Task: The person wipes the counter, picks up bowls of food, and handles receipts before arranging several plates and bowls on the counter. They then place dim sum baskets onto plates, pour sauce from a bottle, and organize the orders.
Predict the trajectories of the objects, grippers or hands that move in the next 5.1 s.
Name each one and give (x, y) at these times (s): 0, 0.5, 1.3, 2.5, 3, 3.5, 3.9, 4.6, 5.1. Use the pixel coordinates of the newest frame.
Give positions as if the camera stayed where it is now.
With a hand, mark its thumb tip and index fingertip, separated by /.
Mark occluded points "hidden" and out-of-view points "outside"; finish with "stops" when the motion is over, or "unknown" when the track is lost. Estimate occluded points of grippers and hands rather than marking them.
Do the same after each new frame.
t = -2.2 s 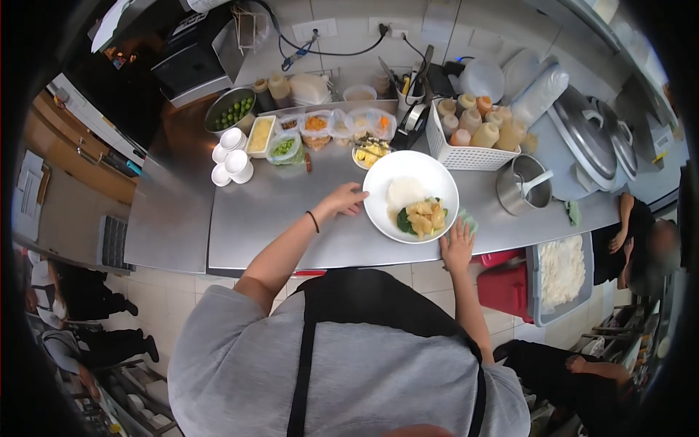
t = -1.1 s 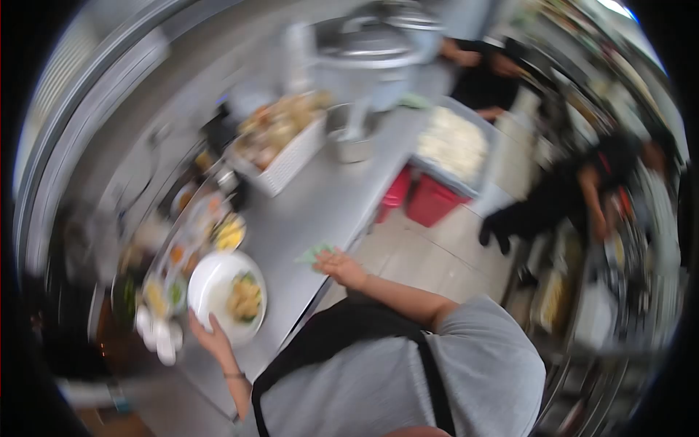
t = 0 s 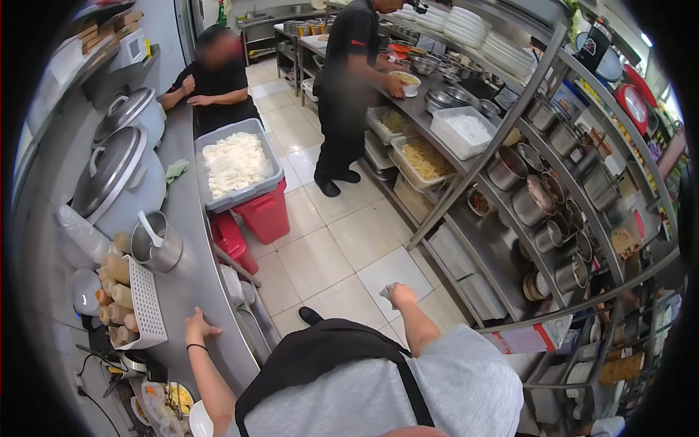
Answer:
green wiping cloth: (389, 293) (385, 301) (386, 312) (266, 351) (244, 324) (210, 254) (210, 269) (195, 319) (187, 322)
white bowl of mixed vegetable soup with saucer: (404, 81) (404, 81) (404, 81) (404, 81) (404, 81) (187, 299) (185, 306) (193, 361) (192, 359)
left hand: (218, 331)/(192, 305) (217, 328)/(194, 306) (213, 321)/(198, 313) (203, 427)/(183, 423) (213, 363)/(211, 359) (189, 329)/(192, 325) (191, 337)/(194, 333) (213, 381)/(212, 379) (216, 381)/(214, 380)
right hand: (387, 287)/(394, 289) (382, 300)/(385, 290) (385, 305)/(383, 299) (240, 362)/(241, 354) (204, 333)/(207, 329) (184, 248)/(185, 250) (166, 268)/(169, 275) (160, 328)/(162, 332) (164, 329)/(162, 333)

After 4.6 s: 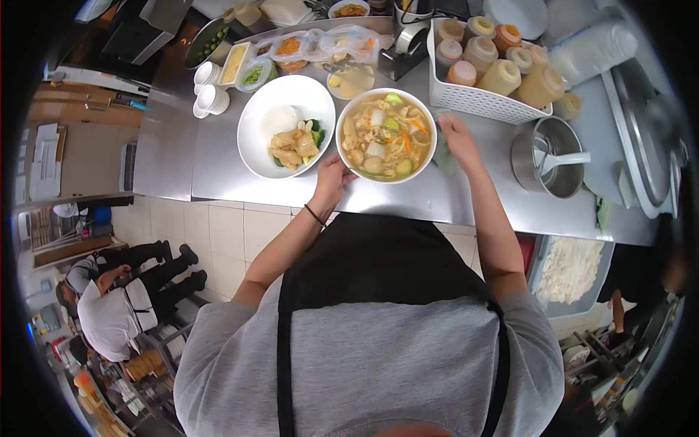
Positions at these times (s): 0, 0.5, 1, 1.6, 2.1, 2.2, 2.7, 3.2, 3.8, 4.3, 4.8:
green wiping cloth: (442, 149) (442, 141) (447, 206) (334, 186) (407, 177) (447, 177) (417, 193) (310, 234) (332, 185) stops
left hand: (349, 153)/(354, 150) (347, 156)/(351, 151) (335, 165)/(337, 150) (295, 197)/(306, 186) (293, 200)/(304, 194) (294, 199)/(306, 193) (268, 206)/(278, 201) (255, 230)/(261, 229) (260, 257)/(261, 262) (260, 269)/(261, 271) (231, 238)/(233, 240)
right hand: (441, 115)/(436, 112) (436, 126)/(432, 119) (449, 192)/(452, 186) (329, 215)/(320, 201) (400, 210)/(396, 201) (440, 200)/(438, 188) (400, 218)/(394, 203) (269, 235)/(269, 229) (249, 82)/(245, 81) (251, 79)/(250, 77) (244, 66)/(244, 66)

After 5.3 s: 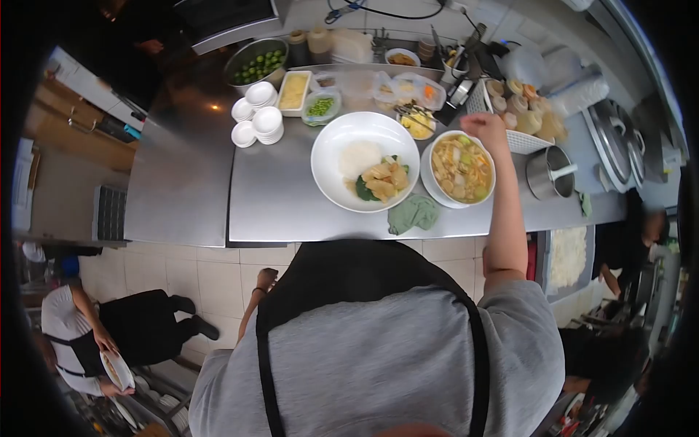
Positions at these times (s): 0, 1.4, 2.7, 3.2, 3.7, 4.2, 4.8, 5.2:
white bowl of meat and bok choy soup with saucer: (116, 369) (116, 369) (116, 369) (116, 369) (116, 369) (116, 369) (191, 198) (191, 205)
left hand: (278, 270)/(277, 271) (289, 311)/(289, 316) (278, 292)/(279, 292) (273, 270)/(274, 271) (273, 262)/(275, 261) (196, 270)/(199, 268) (168, 223)/(179, 212) (173, 223)/(183, 212)
right hand: (461, 121)/(459, 117) (321, 82)/(319, 81) (323, 65)/(323, 63) (464, 116)/(464, 112) (468, 143)/(468, 139) (229, 171)/(228, 170) (198, 159)/(202, 169) (210, 156)/(214, 166)

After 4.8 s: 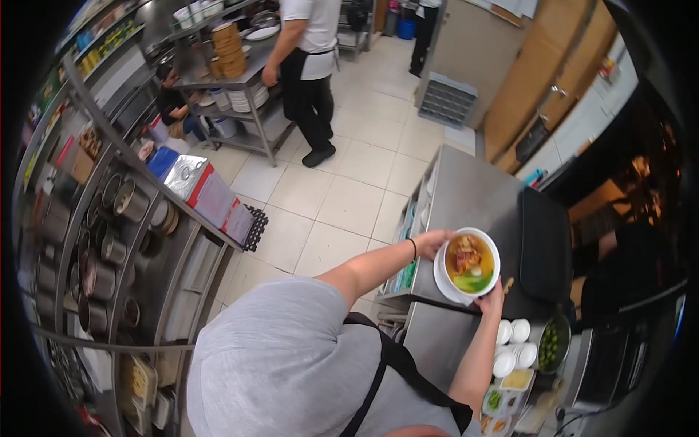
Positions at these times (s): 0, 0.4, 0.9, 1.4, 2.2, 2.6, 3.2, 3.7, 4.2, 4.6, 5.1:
white bowl of meat and bok choy soup with saucer: (471, 262) (473, 280) (460, 311) (458, 339) (461, 356) stops
left hand: (456, 229)/(461, 240) (458, 245)/(462, 255) (460, 278)/(457, 286) (457, 313)/(453, 312) (440, 327)/(443, 323) (415, 306)/(419, 305) (344, 293)/(344, 292) (326, 297)/(324, 295) (327, 301)/(321, 299) (315, 302)/(311, 300) (328, 306)/(326, 303)
right hand: (500, 271)/(488, 268) (500, 293)/(488, 288) (491, 337)/(481, 330) (512, 397)/(511, 396) (508, 382)/(512, 379) (484, 369)/(485, 364) (528, 388)/(529, 387) (523, 387)/(524, 386) (524, 385)/(526, 381) (533, 392)/(537, 385) (495, 362)/(495, 361)

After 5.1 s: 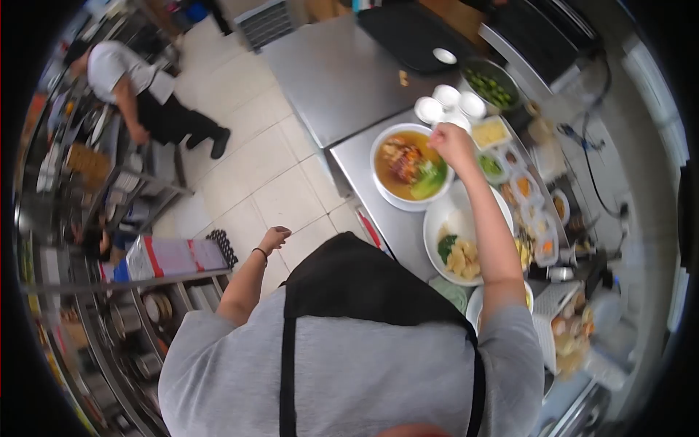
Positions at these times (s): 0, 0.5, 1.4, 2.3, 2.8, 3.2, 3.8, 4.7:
green wiping cloth: (449, 293) (449, 293) (449, 293) (449, 293) (449, 293) (449, 293) (363, 263) (394, 205)
left hand: (290, 230)/(289, 230) (261, 255)/(259, 259) (213, 279)/(215, 284) (192, 224)/(194, 228) (191, 230)/(192, 232) (205, 191)/(207, 192) (307, 175)/(310, 174) (384, 142)/(398, 126)
right hand: (437, 136)/(437, 136) (393, 156)/(392, 150) (223, 161)/(219, 161) (265, 125)/(267, 122) (269, 171)/(270, 166) (324, 240)/(328, 232) (377, 274)/(381, 270) (387, 205)/(400, 197)

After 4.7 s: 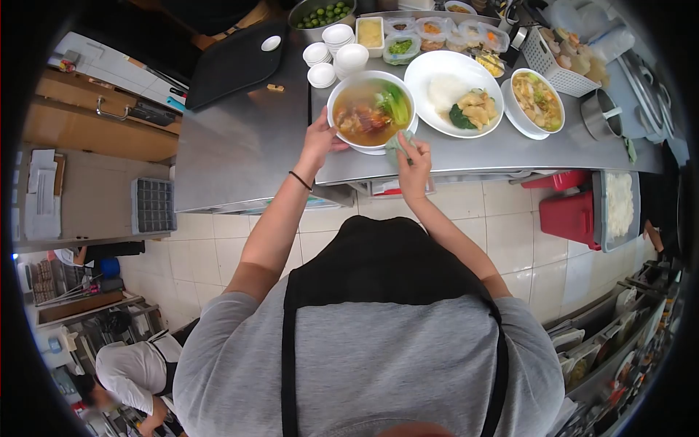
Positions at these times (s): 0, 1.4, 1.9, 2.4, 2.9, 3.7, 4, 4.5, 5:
green wiping cloth: (401, 146) (311, 89) (245, 162) (243, 147) (231, 121) (415, 179) (523, 162) (584, 154) (575, 127)
left hand: (338, 125)/(327, 106) (320, 93)/(330, 92) (251, 153)/(245, 147) (250, 160)/(248, 145) (243, 126)/(237, 116) (404, 178)/(404, 164) (480, 172)/(495, 161) (529, 167)/(529, 161) (531, 166)/(530, 158)
right hand: (401, 150)/(400, 132) (396, 141)/(397, 142) (415, 150)/(414, 148) (413, 149)/(411, 148) (416, 157)/(415, 158) (425, 177)/(420, 170) (515, 158)/(515, 142) (577, 160)/(576, 150) (562, 129)/(561, 119)

